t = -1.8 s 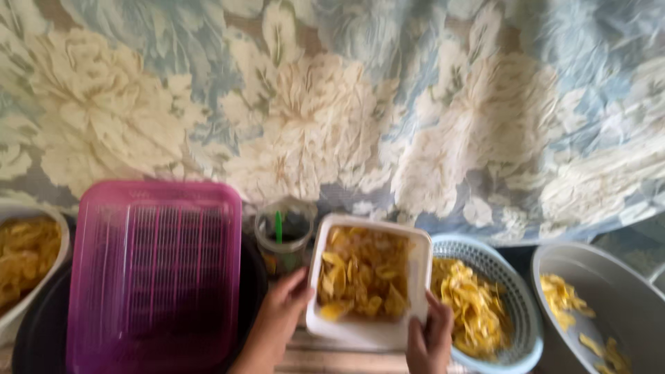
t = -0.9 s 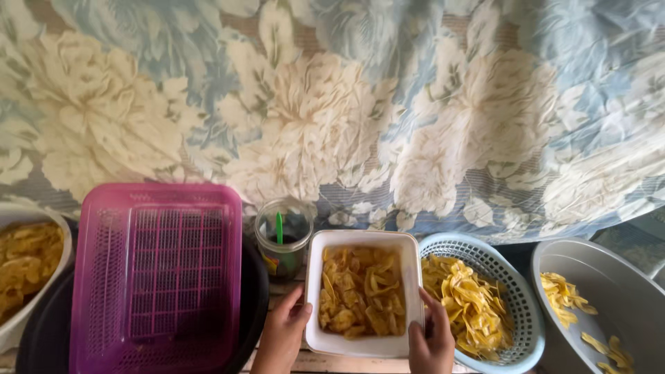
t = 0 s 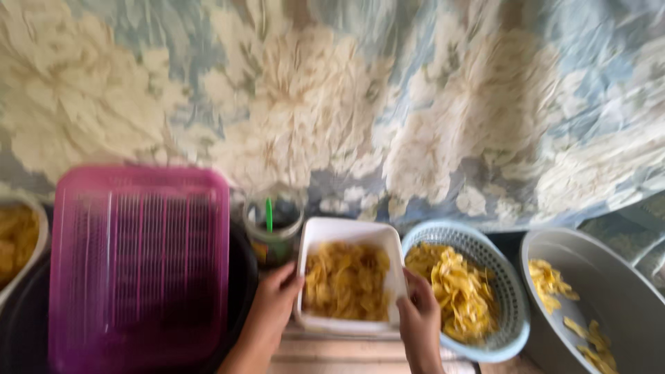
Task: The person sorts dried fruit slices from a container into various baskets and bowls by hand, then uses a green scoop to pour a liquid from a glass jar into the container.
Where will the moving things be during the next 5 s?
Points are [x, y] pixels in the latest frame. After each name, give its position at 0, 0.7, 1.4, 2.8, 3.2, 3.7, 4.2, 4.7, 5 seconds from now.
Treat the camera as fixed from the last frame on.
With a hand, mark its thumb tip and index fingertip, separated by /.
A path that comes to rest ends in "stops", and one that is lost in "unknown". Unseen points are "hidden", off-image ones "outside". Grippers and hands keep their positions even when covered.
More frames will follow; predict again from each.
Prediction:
white square plastic tub: [350, 275] [352, 267] [386, 234] [537, 228] [541, 231] [541, 231] [542, 231] [545, 230] [398, 238]
light blue round colander: [463, 291] [463, 291] [463, 291] [458, 287] [459, 285] [460, 287] [462, 286] [495, 280] [495, 280]
batch of syrup-coated fruit slices: [347, 280] [347, 273] [367, 238] [450, 281] [451, 280] [449, 284] [451, 281] [445, 288] [445, 288]
left hand: [302, 277]/[304, 264] [304, 274]/[306, 263] [329, 248]/[322, 216] [402, 287]/[392, 271] [401, 286]/[390, 269] [398, 288]/[391, 270] [401, 283]/[399, 271] [376, 269]/[362, 250] [324, 245]/[314, 227]
right hand: [401, 306]/[407, 275] [405, 302]/[409, 276] [435, 258]/[447, 233] [561, 275]/[538, 248] [565, 281]/[547, 256] [569, 280]/[553, 251] [569, 279]/[557, 251] [589, 280]/[630, 245] [447, 258]/[462, 229]

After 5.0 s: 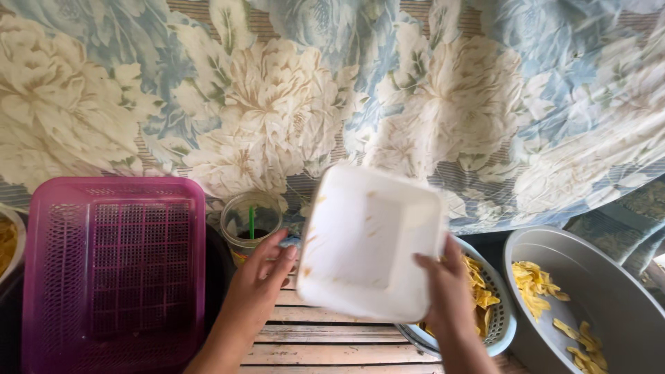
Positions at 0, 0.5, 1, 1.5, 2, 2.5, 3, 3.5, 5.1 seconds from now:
white square plastic tub: [372, 242] [320, 291] [312, 286] stops
handful of yellow fruit slices: hidden hidden hidden hidden hidden [509, 319] [532, 297] [526, 254] [304, 304]
left hand: [296, 251]/[288, 235] [274, 297]/[266, 278] [259, 307]/[251, 288] [253, 308]/[247, 289] [259, 305]/[250, 289] [257, 307]/[249, 291] [267, 296]/[256, 282] [270, 293]/[261, 277] unknown
right hand: [417, 259]/[432, 230] [525, 262]/[539, 256] [536, 284]/[541, 290] [492, 284]/[478, 288] [502, 296]/[496, 319] [497, 291]/[483, 297] [533, 287]/[527, 290] [523, 244]/[516, 245] [511, 272]/[511, 281]

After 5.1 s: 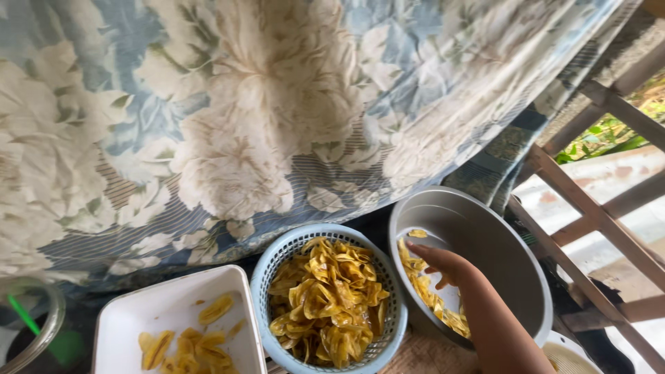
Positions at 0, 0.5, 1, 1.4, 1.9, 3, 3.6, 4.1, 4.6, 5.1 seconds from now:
handful of yellow fruit slices: [414, 262] [417, 266] [413, 257] [424, 259] [410, 215] [186, 352] stops
handful of yellow fruit slices: hidden hidden hidden hidden hidden [451, 301] [415, 261] [413, 264] [445, 245] [229, 301]
right hand: [412, 243]/[414, 248] [406, 243]/[403, 255] [404, 254]/[398, 249] [419, 252]/[414, 248] [404, 220]/[390, 213] [433, 264]/[449, 263] [406, 248]/[395, 264] [406, 258]/[402, 259] [449, 242]/[440, 239] [207, 339]/[204, 304]

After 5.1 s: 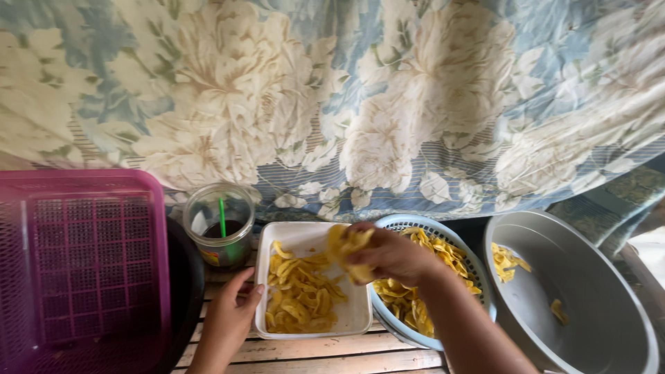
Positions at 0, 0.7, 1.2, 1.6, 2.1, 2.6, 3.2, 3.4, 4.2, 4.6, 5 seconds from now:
handful of yellow fruit slices: [350, 250] [301, 279] [301, 279] [301, 279] [301, 279] [301, 279] hidden hidden hidden hidden hidden
small bunch of yellow fruit slices: [505, 261] [505, 261] [505, 261] [512, 280] [521, 259] [494, 222] [299, 284] [299, 284] hidden hidden hidden
left hand: [263, 287]/[255, 271] [260, 286]/[251, 266] [247, 293]/[236, 272] [253, 288]/[243, 268] [258, 284]/[248, 265] [260, 286]/[249, 267] [260, 287]/[250, 268] [259, 286]/[249, 267] [316, 272]/[310, 249] [234, 281]/[226, 261] [249, 287]/[237, 267]
right hand: [350, 260]/[343, 240] [423, 244]/[414, 229] [483, 257]/[482, 261] [499, 274]/[495, 269] [533, 256]/[530, 251] [509, 218]/[504, 204] [460, 232]/[457, 218] [508, 256]/[513, 258] [509, 322]/[508, 333] [523, 258]/[530, 266] [476, 265]/[472, 271]

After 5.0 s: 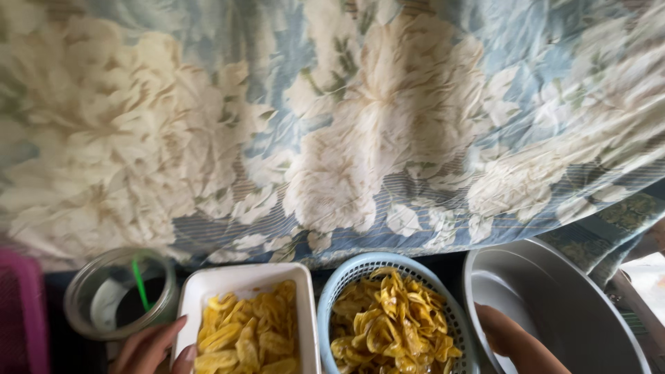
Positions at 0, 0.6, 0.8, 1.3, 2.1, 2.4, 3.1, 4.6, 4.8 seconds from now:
small handful of yellow fruit slices: [494, 327] [500, 345] [509, 343] [446, 278] [249, 334] hidden hidden hidden hidden
few yellow fruit slices: hidden hidden hidden hidden [503, 371] [503, 371] hidden [506, 322] hidden
left hand: [193, 349]/[180, 324] [204, 366]/[187, 331] [202, 365]/[185, 325] [203, 362]/[186, 324] [196, 354]/[181, 321] [199, 353]/[187, 320] [202, 347]/[187, 316] [202, 355]/[186, 316] [202, 360]/[185, 320]
right hand: [462, 305]/[458, 310] [490, 317]/[482, 342] [513, 314]/[493, 335] [469, 246]/[438, 261] [550, 339]/[554, 348] [487, 334]/[488, 330] [470, 339]/[464, 345] [510, 303]/[495, 298] [400, 292]/[391, 284]

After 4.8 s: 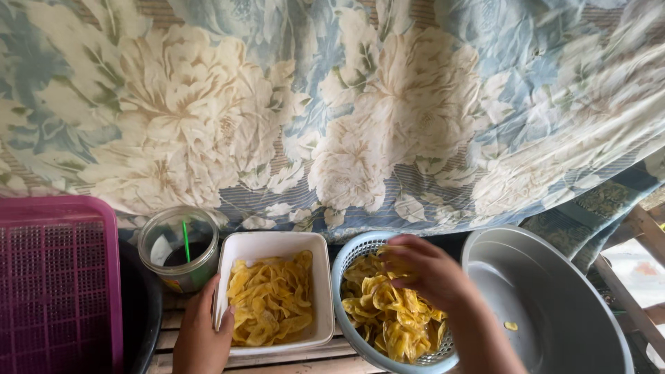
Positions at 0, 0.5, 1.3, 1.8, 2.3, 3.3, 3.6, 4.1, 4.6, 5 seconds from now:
tiny yellow fruit slice piece: hidden hidden hidden hidden hidden hidden [482, 294] [387, 254] hidden hidden
left hand: [232, 307]/[216, 274] [232, 312]/[215, 280] [231, 306]/[216, 280] [234, 310]/[219, 277] [234, 313]/[218, 281] [229, 312]/[217, 280] [230, 312]/[216, 279] [233, 306]/[220, 281] [156, 221]/[154, 214] [182, 225]/[183, 219]
right hand: [402, 251]/[394, 246] [491, 246]/[486, 240] [459, 304]/[451, 311] [491, 316]/[480, 320] [359, 263]/[353, 262] [455, 309]/[448, 306] [487, 291]/[482, 287] [393, 260]/[392, 252] [188, 230]/[199, 224] [204, 228]/[208, 226]

